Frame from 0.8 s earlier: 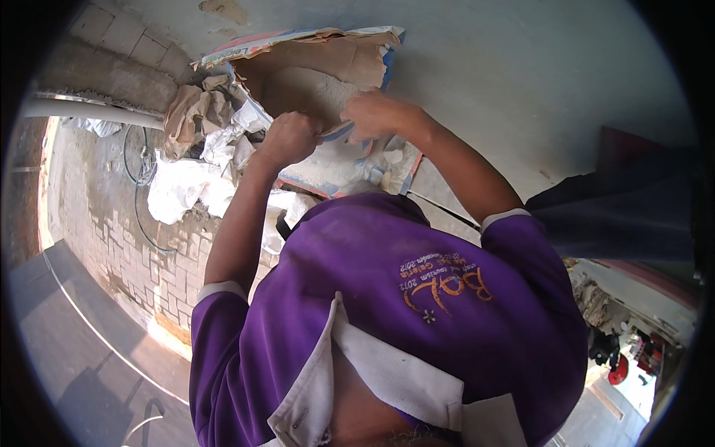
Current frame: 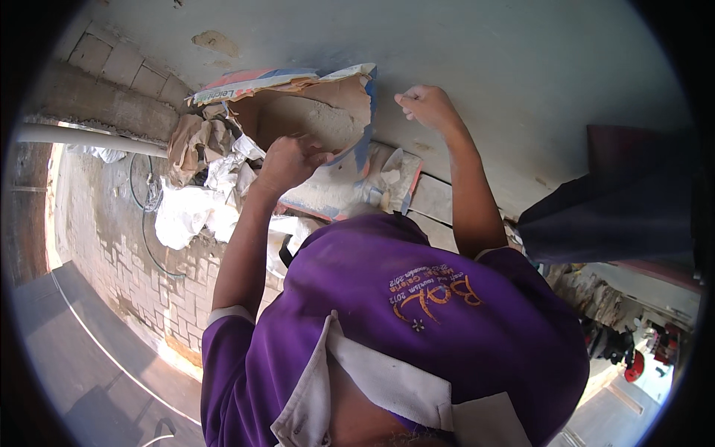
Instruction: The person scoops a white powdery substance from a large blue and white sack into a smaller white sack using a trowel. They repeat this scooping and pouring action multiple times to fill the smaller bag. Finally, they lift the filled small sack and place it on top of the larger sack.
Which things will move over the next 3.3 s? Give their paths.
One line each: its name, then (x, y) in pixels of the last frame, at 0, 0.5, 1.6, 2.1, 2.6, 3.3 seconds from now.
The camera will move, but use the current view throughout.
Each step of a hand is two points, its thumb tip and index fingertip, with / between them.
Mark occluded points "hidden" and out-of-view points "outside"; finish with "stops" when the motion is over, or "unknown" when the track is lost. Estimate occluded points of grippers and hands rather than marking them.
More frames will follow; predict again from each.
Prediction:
large blue and white paper sack of powder: (307, 136) (300, 128) (298, 137) (298, 136) (296, 140) (291, 139)
left hand: (330, 155)/(318, 150) (355, 80)/(353, 85) (354, 147)/(355, 145) (352, 143)/(353, 143) (349, 141)/(349, 143) (373, 149)/(365, 145)
right hand: (398, 95)/(405, 102) (357, 95)/(374, 93) (347, 126)/(361, 148) (354, 132)/(368, 150) (360, 128)/(366, 149) (369, 127)/(377, 145)

